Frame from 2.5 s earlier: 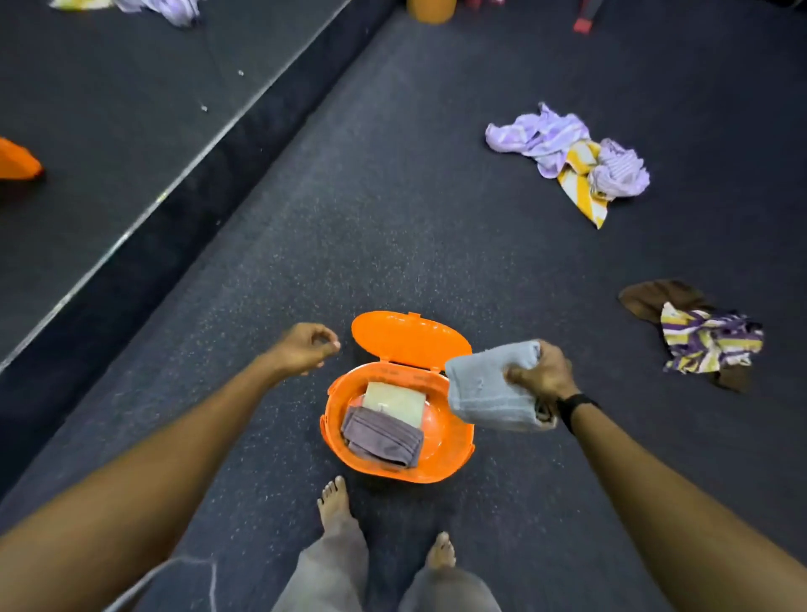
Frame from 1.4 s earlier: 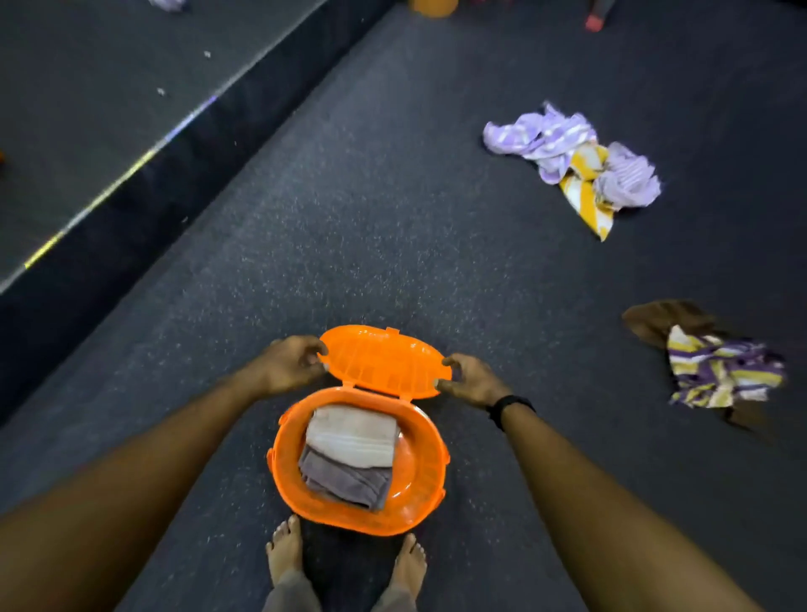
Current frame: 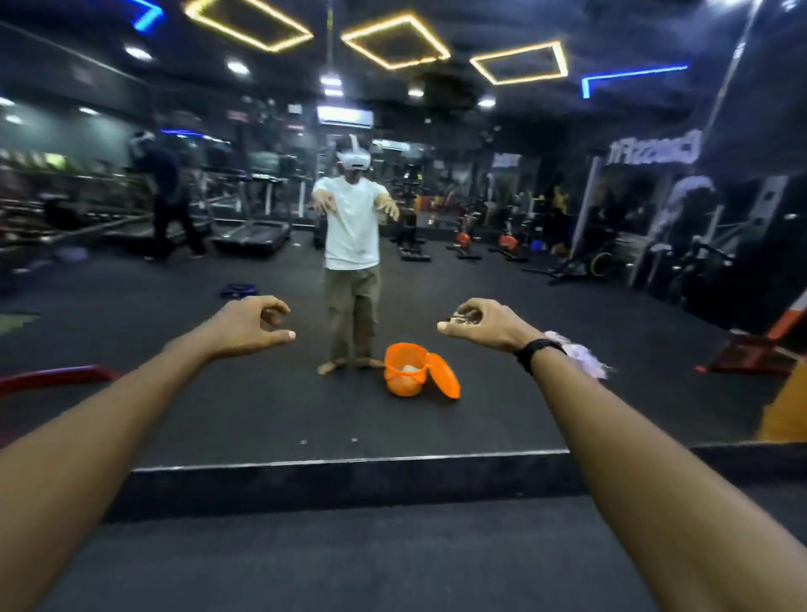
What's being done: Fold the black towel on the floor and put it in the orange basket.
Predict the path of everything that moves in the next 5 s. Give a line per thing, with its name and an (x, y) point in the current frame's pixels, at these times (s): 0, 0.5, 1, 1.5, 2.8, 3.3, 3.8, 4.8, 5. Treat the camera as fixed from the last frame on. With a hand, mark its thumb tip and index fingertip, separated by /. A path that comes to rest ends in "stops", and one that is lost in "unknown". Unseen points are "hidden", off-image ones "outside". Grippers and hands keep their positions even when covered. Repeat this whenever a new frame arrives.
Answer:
left hand: (282, 338)/(275, 318) outside unknown
right hand: (425, 326)/(443, 315) outside/(49, 334) outside unknown

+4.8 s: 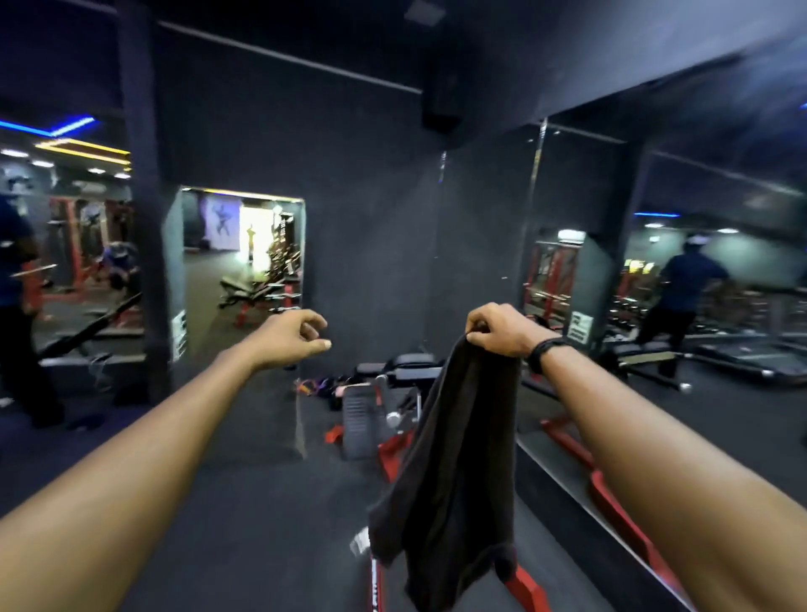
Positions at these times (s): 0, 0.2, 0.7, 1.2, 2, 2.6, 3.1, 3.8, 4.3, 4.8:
black towel with white tag: (454, 473) (536, 515) outside hidden hidden hidden hidden hidden hidden hidden
left hand: (335, 348)/(331, 334) (411, 354)/(409, 338) (741, 543)/(735, 510) unknown
right hand: (478, 340)/(475, 343) (559, 365)/(557, 368) outside unknown

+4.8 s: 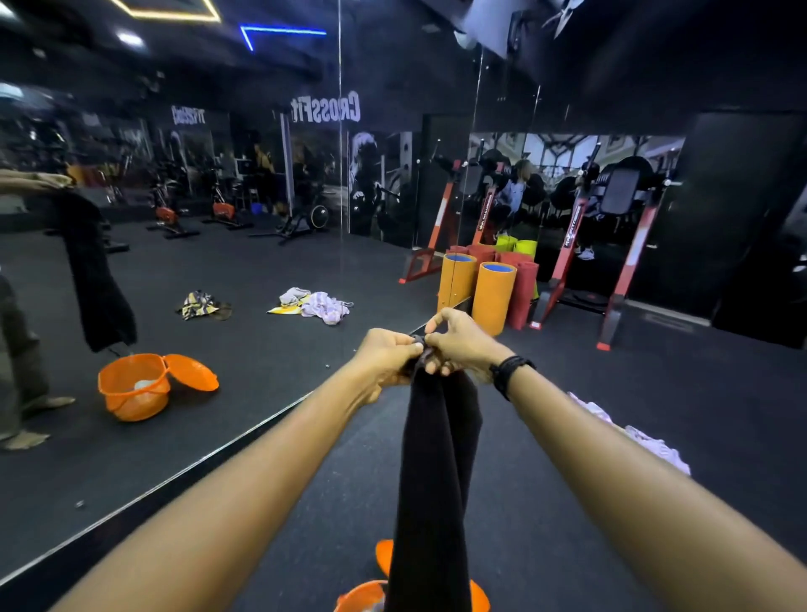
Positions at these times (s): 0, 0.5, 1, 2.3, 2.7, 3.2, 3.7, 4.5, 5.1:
black towel with white tag: (434, 480) (432, 479) (394, 439) (344, 411) (352, 415) (386, 428) (434, 343) (423, 389) (420, 429)
left hand: (419, 347)/(431, 354) (441, 369)/(446, 354) (391, 321)/(404, 316) (353, 277)/(359, 275) (302, 284)/(312, 281) (319, 307)/(325, 297) (399, 253)/(401, 241) (399, 314)/(402, 309) (365, 306)/(360, 297)
right hand: (432, 339)/(431, 331) (443, 343)/(440, 345) (443, 410)/(474, 410) (400, 339)/(397, 312) (427, 356)/(435, 347) (465, 324)/(475, 303) (506, 252)/(503, 233) (500, 323)/(495, 331) (493, 310)/(490, 299)

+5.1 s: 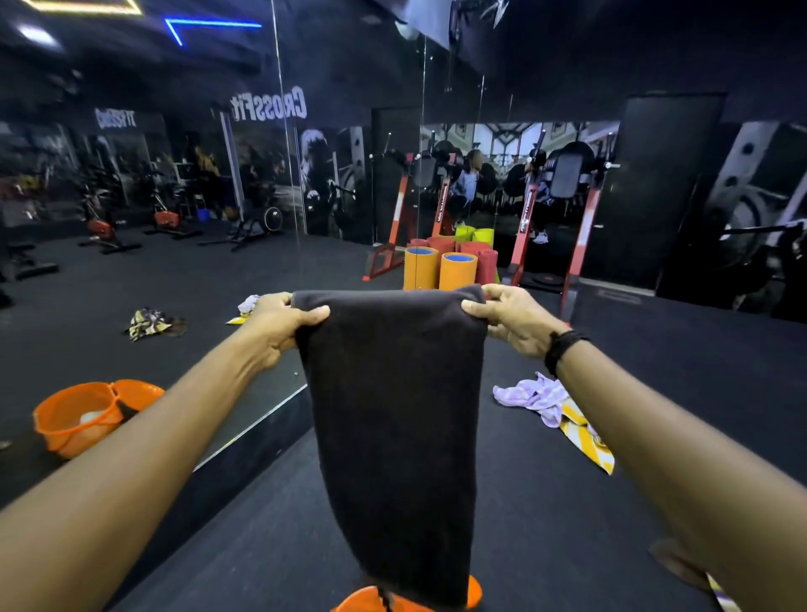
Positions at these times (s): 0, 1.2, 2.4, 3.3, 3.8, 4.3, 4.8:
black towel with white tag: (397, 435) (389, 412) (386, 386) (387, 408) (390, 355) (404, 337) (400, 334)
left hand: (328, 312)/(321, 303) (335, 307)/(331, 299) (340, 322)/(322, 314) (337, 366)/(335, 352) (334, 311)/(326, 298) (358, 330)/(347, 312) (332, 330)/(336, 305)
right hand: (461, 304)/(457, 293) (464, 310)/(477, 302) (453, 319)/(472, 304) (459, 354)/(458, 346) (466, 304)/(464, 299) (458, 312)/(453, 311) (472, 312)/(473, 293)

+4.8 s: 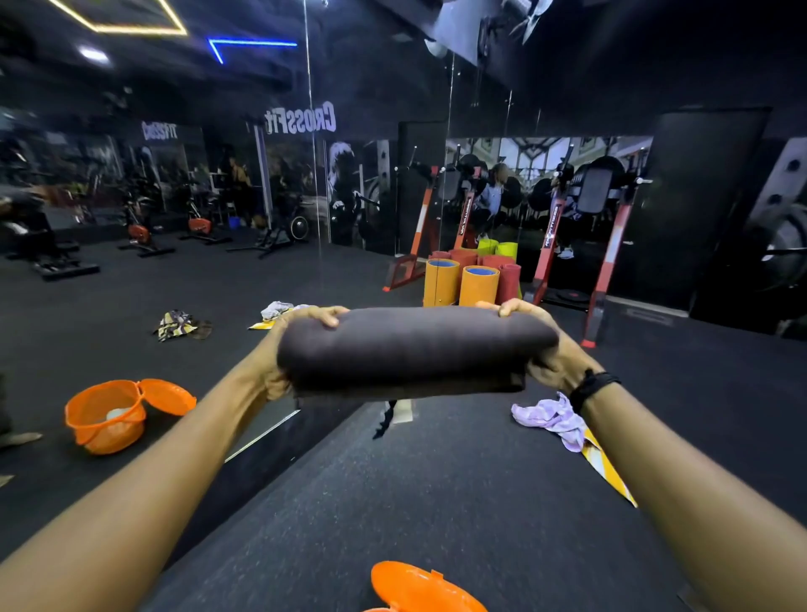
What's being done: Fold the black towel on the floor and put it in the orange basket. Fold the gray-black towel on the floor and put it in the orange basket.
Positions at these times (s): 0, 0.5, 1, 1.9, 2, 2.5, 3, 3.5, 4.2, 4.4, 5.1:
black towel with white tag: (414, 351) (409, 356) (438, 412) outside outside outside outside outside hidden hidden hidden
left hand: (342, 346)/(348, 320) (339, 343)/(353, 319) (348, 394)/(352, 371) (341, 572)/(344, 550) (343, 590)/(347, 569) outside (368, 574)/(365, 548) (371, 410)/(361, 386) outside unknown
right hand: (489, 333)/(490, 313) (480, 338)/(467, 333) (447, 370)/(458, 357) (459, 610)/(480, 593) outside outside (432, 605)/(441, 586) (462, 398)/(473, 380) (192, 313)/(199, 277) outside unknown

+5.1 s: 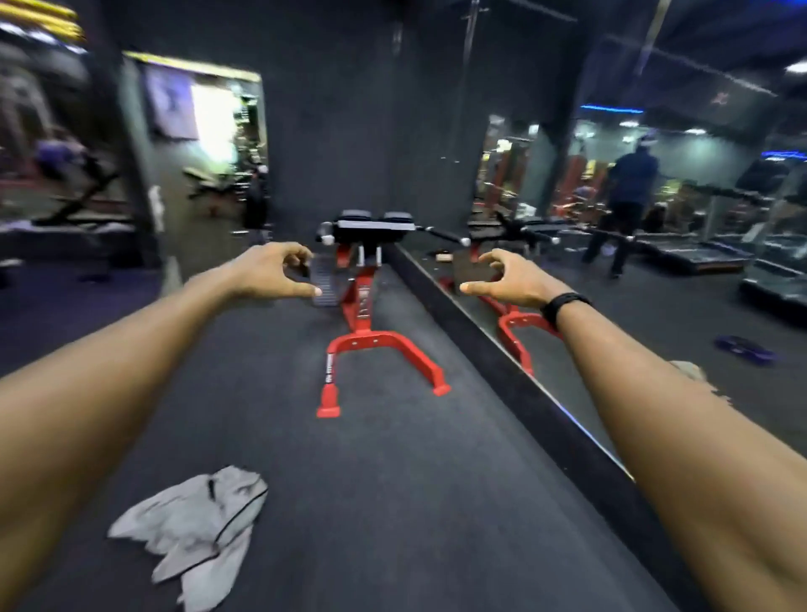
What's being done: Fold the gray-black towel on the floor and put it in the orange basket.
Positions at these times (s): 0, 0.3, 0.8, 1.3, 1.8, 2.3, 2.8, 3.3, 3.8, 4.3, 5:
gray towel with black trim: (202, 527) (202, 527) (202, 527) (202, 527) (202, 527) (192, 529) (186, 440) (239, 282) (291, 219) (344, 237) (337, 490)
left hand: (308, 296)/(301, 263) (160, 318)/(146, 290) (107, 320)/(92, 302) (112, 371)/(109, 361) (155, 466)/(158, 457) (163, 512)/(168, 503) (163, 389)/(164, 380) (163, 216)/(163, 204) (238, 148)/(243, 133) (339, 174)/(354, 161) (493, 296)/(543, 278)
right hand: (447, 288)/(464, 265) (292, 296)/(308, 274) (213, 302)/(225, 289) (191, 377)/(203, 367) (207, 489)/(209, 483) (224, 536)/(222, 534) (200, 375)/(203, 381) (245, 203)/(241, 203) (311, 132)/(313, 138) (399, 168)/(400, 175) (683, 491)/(613, 476)

